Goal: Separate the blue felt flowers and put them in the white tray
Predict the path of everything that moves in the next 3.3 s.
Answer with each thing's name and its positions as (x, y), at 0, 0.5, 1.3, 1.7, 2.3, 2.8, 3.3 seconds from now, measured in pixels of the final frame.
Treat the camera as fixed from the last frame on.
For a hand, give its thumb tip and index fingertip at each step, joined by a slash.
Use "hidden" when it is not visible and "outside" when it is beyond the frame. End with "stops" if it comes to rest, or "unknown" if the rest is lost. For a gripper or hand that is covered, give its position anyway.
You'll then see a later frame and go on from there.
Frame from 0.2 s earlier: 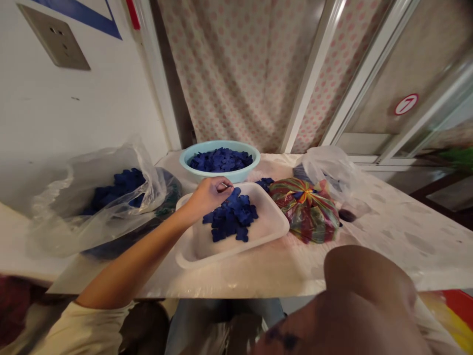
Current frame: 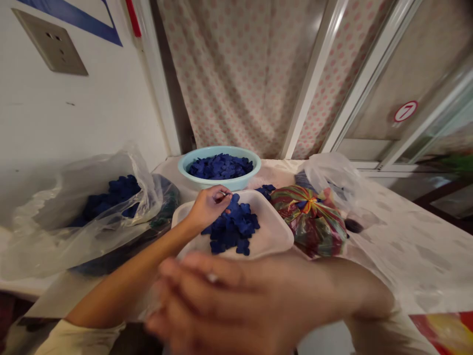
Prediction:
stack of blue felt flowers: (234, 199) (221, 194) (227, 192) (225, 195) (222, 195) (226, 196) (228, 198)
left hand: (233, 195)/(231, 196) (219, 189)/(216, 185) (229, 194)/(230, 186) (223, 196)/(221, 184) (221, 194)/(219, 185) (230, 199)/(224, 187) (229, 202)/(225, 189)

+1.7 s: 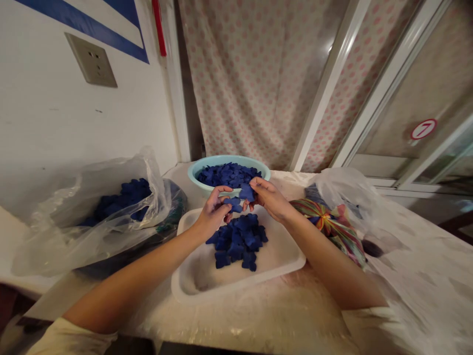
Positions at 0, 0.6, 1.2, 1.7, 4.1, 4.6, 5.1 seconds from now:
stack of blue felt flowers: (234, 204) (231, 204) (236, 206) (238, 208) (237, 238) (234, 222) (239, 213)
left hand: (232, 205)/(231, 193) (230, 202)/(228, 194) (240, 208)/(234, 195) (238, 211)/(235, 198) (236, 244)/(245, 228) (237, 230)/(239, 214) (244, 209)/(234, 199)
right hand: (249, 183)/(253, 191) (240, 209)/(236, 207) (239, 216)/(240, 216) (242, 204)/(246, 209) unknown

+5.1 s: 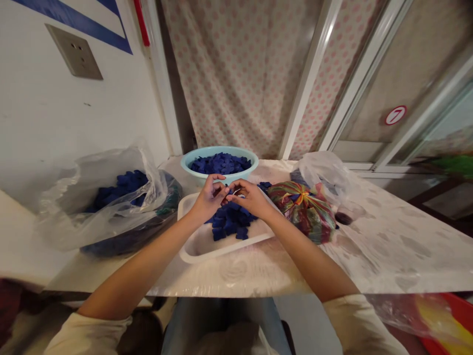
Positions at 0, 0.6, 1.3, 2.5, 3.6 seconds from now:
stack of blue felt flowers: hidden hidden hidden (236, 197) (228, 204)
left hand: (232, 187)/(224, 180) (233, 197)/(225, 189) (234, 201)/(236, 198) (232, 208)/(232, 210) (222, 209)/(220, 217)
right hand: (228, 198)/(229, 192) (245, 186)/(248, 190) (234, 199)/(238, 202) (240, 192)/(238, 194) (228, 208)/(230, 210)

